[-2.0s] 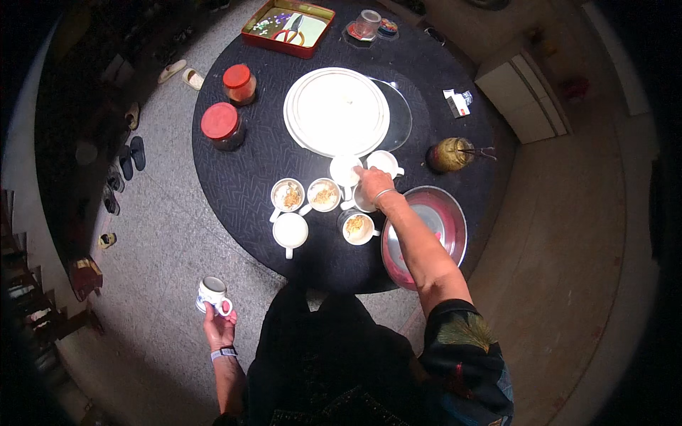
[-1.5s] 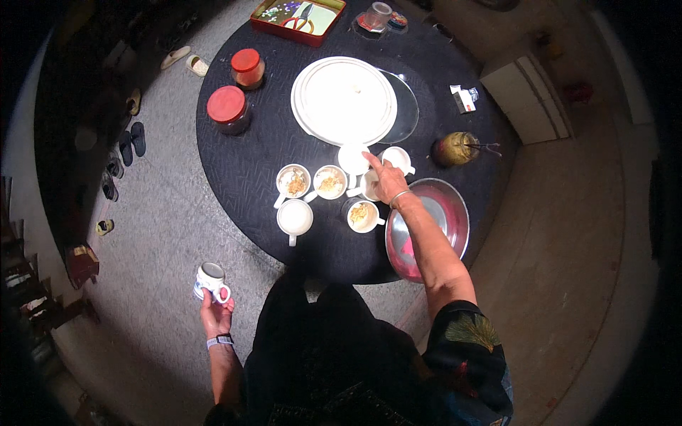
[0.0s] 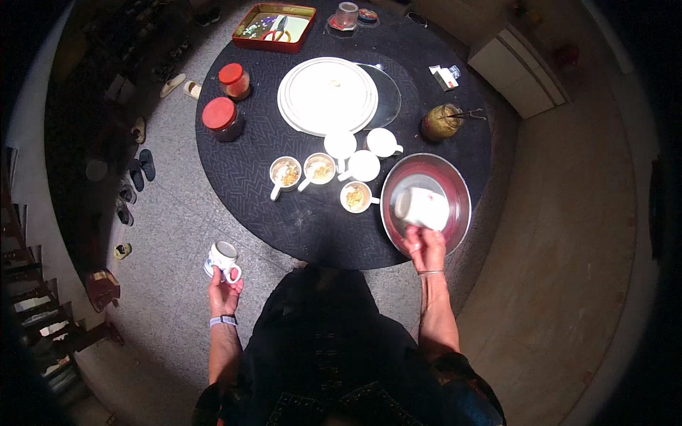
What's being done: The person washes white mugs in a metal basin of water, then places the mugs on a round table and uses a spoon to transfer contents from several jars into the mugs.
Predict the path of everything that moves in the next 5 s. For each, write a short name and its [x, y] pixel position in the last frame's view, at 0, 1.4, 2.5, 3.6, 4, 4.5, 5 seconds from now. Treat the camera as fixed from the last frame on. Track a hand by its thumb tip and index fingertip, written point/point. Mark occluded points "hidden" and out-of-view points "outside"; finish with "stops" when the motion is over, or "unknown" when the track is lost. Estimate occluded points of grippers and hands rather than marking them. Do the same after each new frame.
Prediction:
white mug with blue pattern: [222, 260] [222, 270] [240, 252] [385, 213] [391, 188] stops
tall white mug: [422, 208] [320, 204] stops
white mug with yellow ingredients: [285, 173] [286, 170] [307, 143] stops
metal basin: [426, 207] [426, 207] [426, 207] [430, 207] [437, 204] stops
left hand: [214, 267]/[225, 264] [224, 277]/[225, 274] [241, 262]/[241, 257] [389, 232]/[380, 223] [395, 207]/[388, 203] [389, 202]/[382, 199] [391, 204]/[383, 193]
right hand: [421, 227]/[414, 221] [296, 154]/[297, 157] [429, 196]/[433, 194] [466, 227]/[466, 228] [472, 221]/[471, 219] [472, 219]/[470, 218] [481, 211]/[477, 217]

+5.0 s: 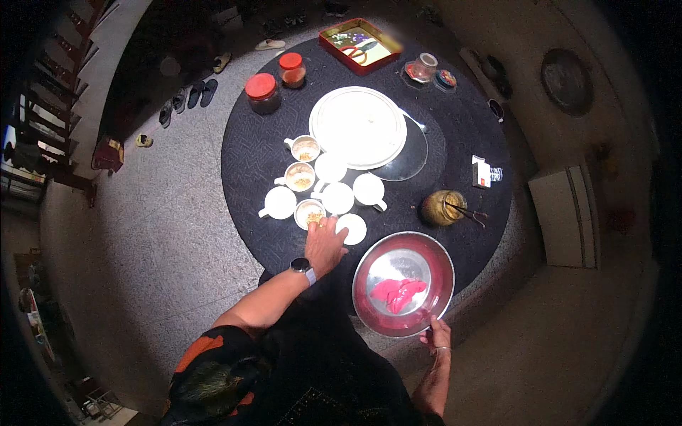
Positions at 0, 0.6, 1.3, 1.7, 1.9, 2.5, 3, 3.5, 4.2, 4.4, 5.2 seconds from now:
clear jar of dark tea leaves: [264, 97] [264, 97] [266, 92] [262, 99] [243, 118] [224, 170] [219, 187] [236, 206] [236, 216] [239, 219] [260, 224]
large red jar lid: [260, 86] [260, 86] [263, 81] [260, 90] [249, 108] [226, 159] [302, 264] [315, 267] [330, 271] stops
left hand: [344, 247]/[343, 233] [249, 224]/[249, 218] [192, 199]/[194, 198] [206, 185]/[209, 184] [208, 152]/[218, 152] [215, 152]/[242, 166] [207, 164]/[238, 182] [220, 171]/[254, 188] [225, 186]/[255, 202] [226, 191]/[253, 209] [248, 193]/[274, 210]
right hand: [435, 316]/[429, 319] [428, 288]/[427, 268] [254, 109]/[260, 84] [257, 108]/[264, 84] [243, 125]/[262, 100] [215, 187]/[227, 149] [288, 280]/[316, 249] [309, 258]/[320, 245] [235, 218]/[239, 208] [236, 223]/[239, 212] [270, 230]/[271, 216]

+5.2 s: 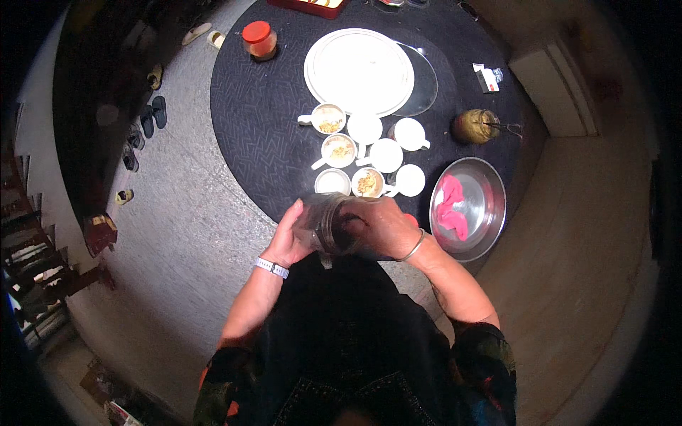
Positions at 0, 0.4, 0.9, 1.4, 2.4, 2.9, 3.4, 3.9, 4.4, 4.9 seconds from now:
clear jar of dark tea leaves: [325, 223] [341, 211] [339, 212] [302, 222] [286, 219] stops
left hand: [297, 199]/[328, 200] [313, 187]/[345, 190] [308, 187]/[340, 190] [260, 205]/[291, 201] [245, 206]/[277, 201] [240, 205]/[273, 198] stops
right hand: [351, 227]/[344, 213] [375, 213]/[366, 208] [425, 197]/[419, 188] [418, 185]/[415, 181] [416, 184]/[413, 178] [420, 184]/[417, 180] [422, 183]/[419, 180] [394, 162]/[391, 155] [392, 162]/[390, 155] [402, 155]/[396, 150]

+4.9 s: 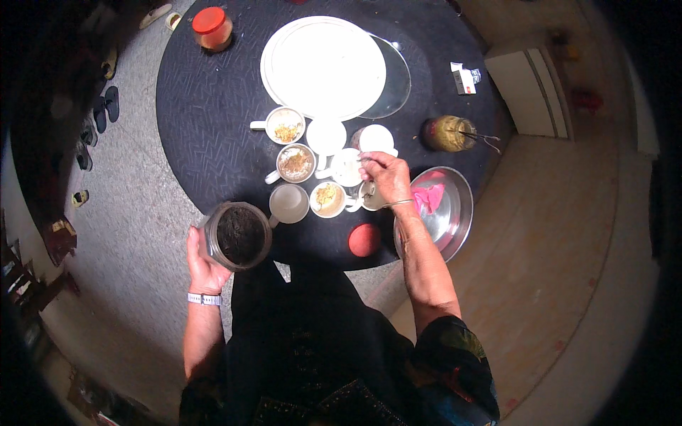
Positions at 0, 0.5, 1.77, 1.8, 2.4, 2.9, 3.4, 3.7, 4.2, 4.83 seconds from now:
clear jar of dark tea leaves: [235, 236] [234, 239] hidden hidden [227, 240] [220, 239] [213, 237] [216, 236] [222, 236] [216, 239]
right hand: [367, 164]/[361, 158] [381, 145]/[381, 144] [382, 143]/[380, 139] [382, 143]/[380, 140] [347, 138]/[340, 133] [340, 134]/[337, 131] [387, 142]/[385, 136] [386, 147]/[386, 143] [382, 144]/[381, 138] [342, 137]/[340, 133]

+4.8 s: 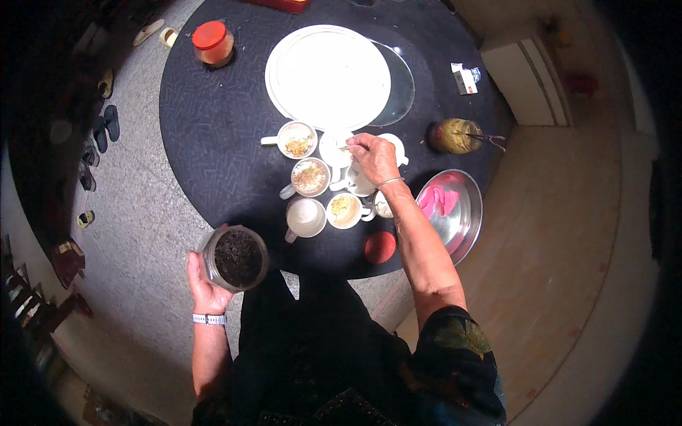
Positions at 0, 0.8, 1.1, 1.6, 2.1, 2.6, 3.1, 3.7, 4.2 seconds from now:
left hand: [187, 251]/[221, 231] [183, 250]/[218, 233] [179, 252]/[210, 234] [179, 241]/[215, 223] [182, 239]/[217, 223] [191, 241]/[227, 225] [193, 252]/[228, 231] [192, 267]/[223, 243] [193, 263]/[225, 239]
right hand: [353, 146]/[350, 143] [329, 216]/[320, 211] [330, 203]/[322, 198] [334, 151]/[332, 147] [362, 174]/[366, 168] [352, 162]/[348, 157] [367, 160]/[366, 151] [353, 137]/[346, 132] [350, 153]/[345, 132]

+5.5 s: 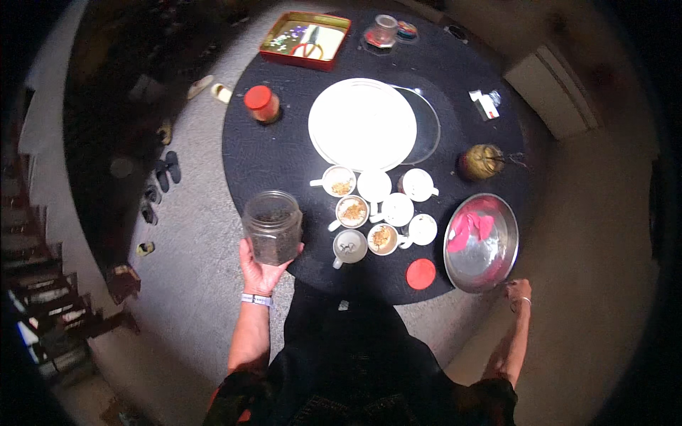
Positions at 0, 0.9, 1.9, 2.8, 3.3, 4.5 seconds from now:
clear jar of dark tea leaves: [273, 228] [271, 216] [262, 222] [263, 213] [253, 183] [270, 154]
large red jar lid: [421, 274] [399, 279] [286, 213] [287, 207] [256, 173] [271, 140]
left hand: [240, 239]/[272, 217] [236, 203]/[268, 200] [243, 211]/[278, 201] [269, 243]/[242, 196] [265, 203]/[242, 163] [278, 171]/[257, 140]
right hand: [510, 287]/[510, 286] [381, 291]/[410, 265] [279, 241]/[281, 181] [270, 194]/[281, 203] [253, 193]/[265, 150] [261, 151]/[290, 134]

